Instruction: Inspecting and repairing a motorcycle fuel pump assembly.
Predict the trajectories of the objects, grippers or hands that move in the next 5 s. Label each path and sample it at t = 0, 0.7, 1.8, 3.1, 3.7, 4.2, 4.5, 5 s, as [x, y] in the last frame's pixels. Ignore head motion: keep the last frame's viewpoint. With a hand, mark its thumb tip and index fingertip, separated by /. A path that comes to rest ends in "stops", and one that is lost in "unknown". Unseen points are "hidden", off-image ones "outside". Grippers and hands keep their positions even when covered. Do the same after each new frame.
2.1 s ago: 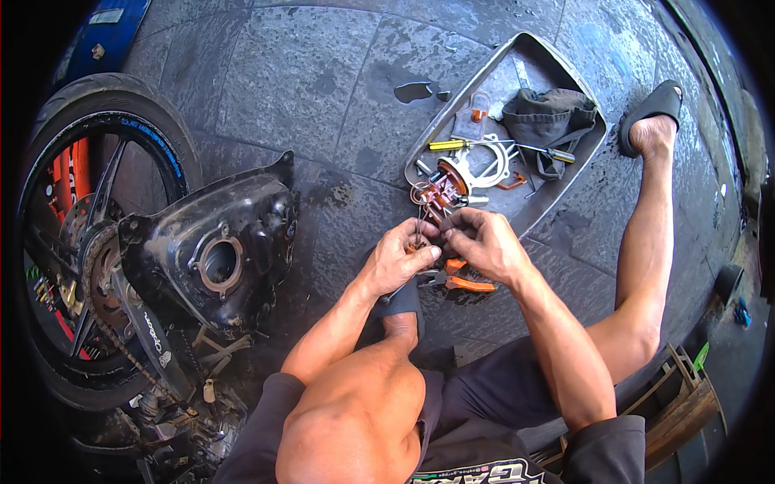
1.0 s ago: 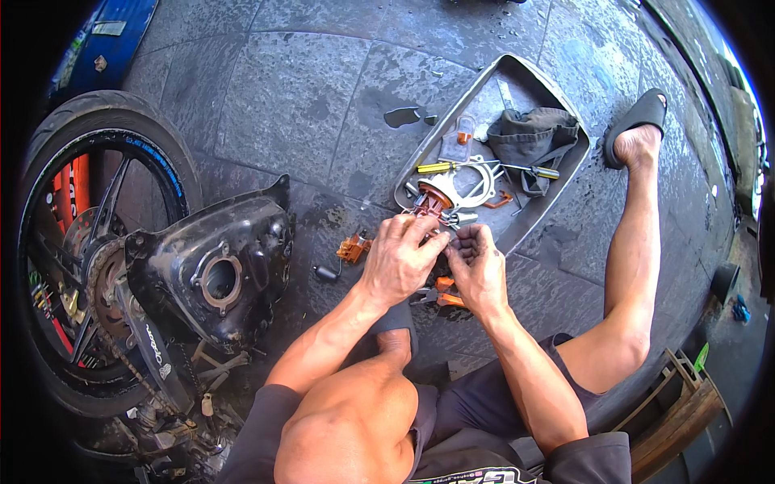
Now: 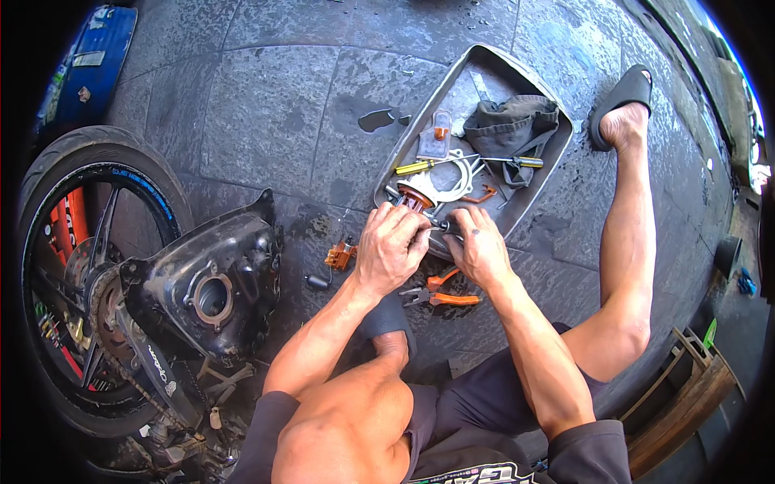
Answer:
orange fuel pump assembly with white cap and silver motor: [415, 201] [417, 204] [418, 208] [420, 208] [417, 214] stops
left hand: [425, 232]/[425, 226] [418, 231]/[419, 225] [421, 234]/[422, 228] [423, 236]/[424, 230] [441, 256]/[439, 246] [355, 262]/[329, 243] [348, 260]/[335, 245] [313, 222]/[348, 230]
right hand: [450, 237]/[452, 215] [454, 247]/[455, 225] [454, 251]/[454, 226] [447, 252]/[449, 233] [457, 248]/[463, 228] [455, 239]/[453, 216] [458, 235]/[460, 213] [403, 287]/[405, 268]

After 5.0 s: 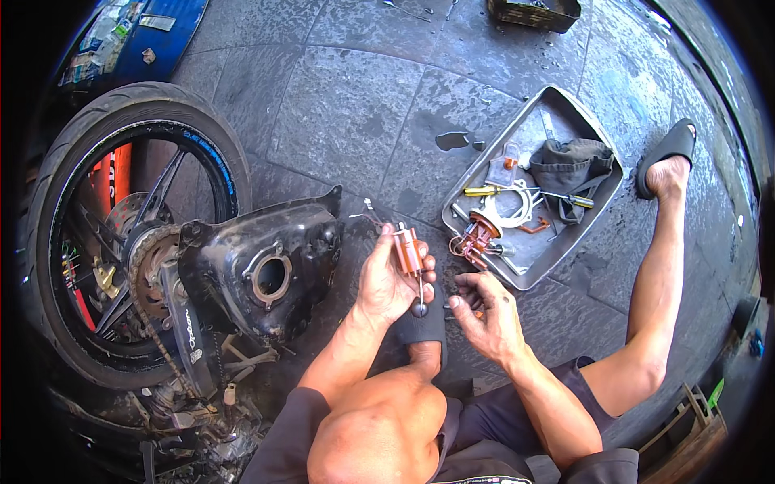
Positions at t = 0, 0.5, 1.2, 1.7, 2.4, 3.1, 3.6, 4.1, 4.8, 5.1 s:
orange fuel level sender with black float: [408, 254] [416, 266] [406, 272] [402, 269] [398, 265] [408, 262] [411, 260] [416, 263] [418, 258] [426, 261]
dark grey rag: [570, 169] [570, 169] [570, 169] [570, 169] [570, 169] [538, 206] [567, 185] stops
screwdriver with black and yellow handle: [568, 198] [568, 198] [568, 198] [560, 205] [559, 211] [599, 218] [597, 243] [439, 284] [433, 281] [433, 280]
left hand: [381, 225]/[414, 238] [398, 231]/[424, 238] [391, 239]/[416, 240] [387, 237]/[414, 238] [380, 234]/[406, 235] [390, 231]/[416, 232] [392, 230]/[420, 231] [395, 233]/[417, 233] [399, 235]/[415, 230] [408, 242]/[425, 237]
right hand: [456, 299]/[460, 281] [427, 311]/[431, 286] [504, 197]/[500, 188] [577, 216]/[573, 197] [577, 209]/[571, 198] [595, 221]/[604, 198] [582, 246]/[589, 217] [459, 318]/[452, 289] [449, 321]/[446, 288] [446, 320]/[444, 284]

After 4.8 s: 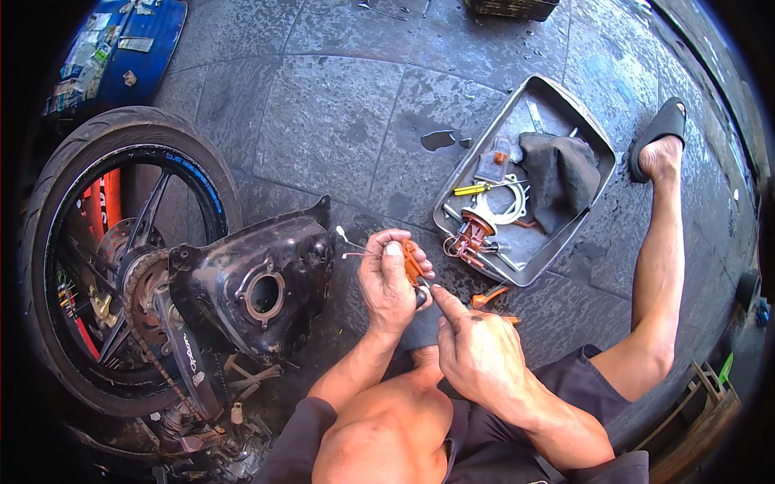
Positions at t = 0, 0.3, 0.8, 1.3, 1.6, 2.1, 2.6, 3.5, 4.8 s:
orange fuel level sender with black float: [411, 265] [418, 267] [416, 271] [405, 270] [409, 272] [458, 314] [464, 313] [496, 163] [491, 189]
dark grey rag: [558, 177] [558, 177] [558, 177] [558, 177] [558, 177] [558, 177] [558, 177] [572, 155] [566, 147]
screwdriver with black and yellow handle: [429, 287] [429, 286] [428, 293] [427, 301] [564, 205] [484, 266] [549, 229] hidden [577, 124]
left hand: [390, 242]/[407, 235] [400, 249]/[417, 242] [396, 256]/[411, 245] [379, 251]/[398, 241] [369, 241]/[410, 238] [451, 267]/[467, 245] [454, 298]/[480, 269] [512, 174]/[484, 166] [481, 238]/[468, 199]
right hand: [448, 326]/[443, 293] [445, 325]/[440, 289] [441, 325]/[437, 296] [435, 316]/[431, 291] [575, 232]/[575, 223] [469, 287]/[462, 282] [532, 250]/[530, 251] [588, 164]/[599, 156] [577, 144]/[579, 113]

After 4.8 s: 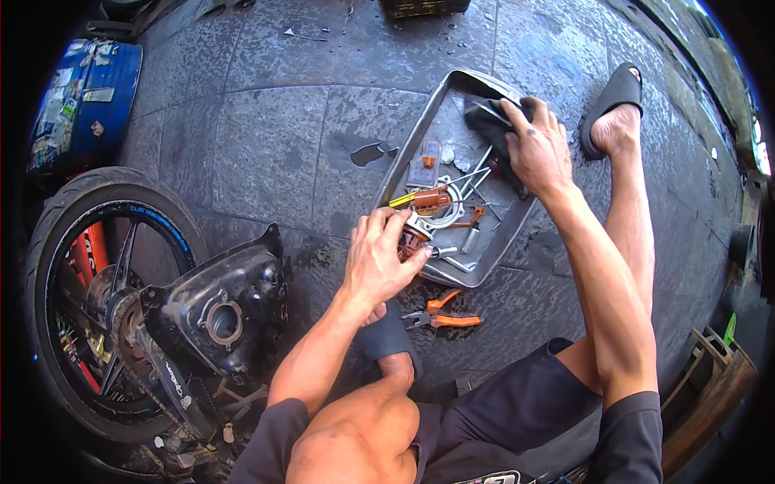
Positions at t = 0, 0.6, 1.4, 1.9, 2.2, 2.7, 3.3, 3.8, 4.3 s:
orange fuel pump assembly with white cap and silver motor: [415, 238] [416, 236] [403, 242] [403, 242] [435, 252] [427, 235] [424, 234] [421, 233] [430, 240]
dark grey rag: [499, 139] [512, 137] [542, 133] [653, 213] [577, 219] [527, 273] [468, 241] [473, 228] [523, 170]
screwdriver with black and yellow handle: [494, 115] [502, 150] [502, 150] hidden hidden hidden hidden hidden hidden
left hand: [419, 246]/[401, 209] [418, 237]/[398, 211] [484, 224]/[477, 205] [605, 238]/[617, 209] [444, 250]/[446, 231] [432, 252]/[430, 235] [433, 242]/[433, 226] [447, 249]/[440, 234] [442, 255]/[435, 238]
right hand: [511, 134]/[508, 100] [458, 262]/[450, 232] [593, 121]/[588, 127] [653, 219]/[636, 180] [546, 195]/[554, 159] [514, 260]/[518, 234] [442, 237]/[446, 221] [468, 204]/[469, 194] [519, 163]/[516, 150]

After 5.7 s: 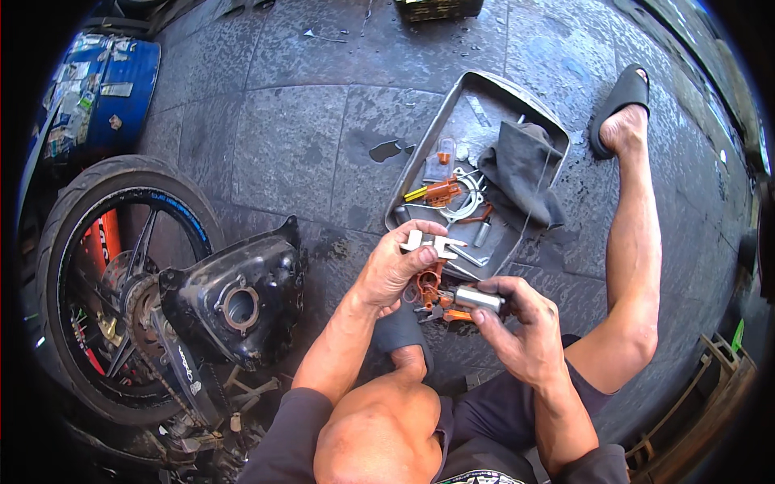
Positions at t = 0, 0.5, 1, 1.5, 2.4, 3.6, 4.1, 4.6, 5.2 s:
orange fuel pump assembly with white cap and silver motor: [434, 271] [435, 283] [434, 273] [453, 282] outside [394, 481] [372, 481] outside outside
left hand: [432, 253]/[443, 230] [432, 259]/[447, 240] [427, 260]/[428, 222] [470, 305]/[467, 260] outside [359, 458]/[361, 400] [352, 417]/[377, 384] [367, 420]/[385, 382] [346, 445]/[357, 400]
right hand: [475, 312]/[484, 286] [487, 342]/[496, 315] [498, 311]/[497, 292] [480, 245]/[460, 242] [454, 445]/[374, 446] [432, 460]/[417, 450] [418, 463]/[420, 459] [423, 465]/[426, 462] outside/[416, 479]

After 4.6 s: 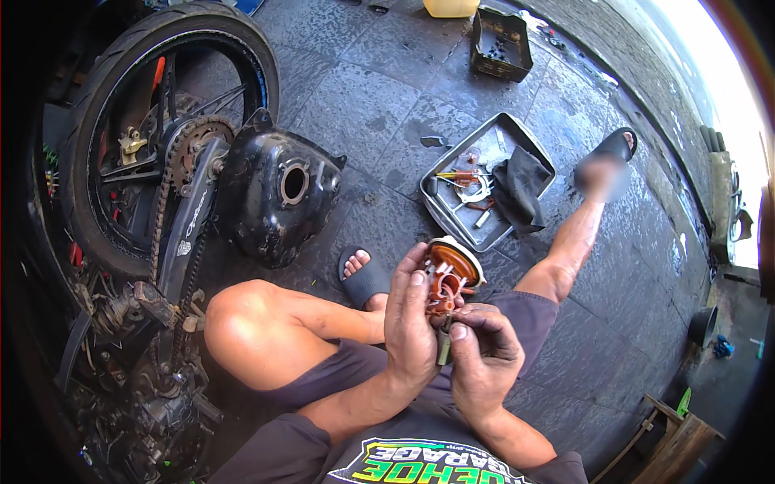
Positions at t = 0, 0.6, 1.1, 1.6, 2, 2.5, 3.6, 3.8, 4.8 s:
orange fuel pump assembly with white cap and silver motor: [448, 282] [444, 280] [438, 280] [436, 286] [440, 284] [423, 277] [458, 282] [462, 291] [519, 313]
left hand: [410, 272]/[428, 249] [398, 274]/[418, 237] [397, 281]/[403, 235] [390, 275]/[396, 226] [409, 310]/[397, 218] [375, 285]/[387, 253] [429, 328]/[425, 271] [441, 336]/[430, 283] [483, 374]/[502, 323]
right hand: [453, 329]/[459, 319] [451, 335]/[454, 329] [446, 344]/[448, 324] [457, 359]/[469, 327] [466, 363]/[476, 320] [454, 358]/[475, 313] [482, 337]/[481, 295] [482, 336]/[475, 296] [507, 367]/[483, 283]

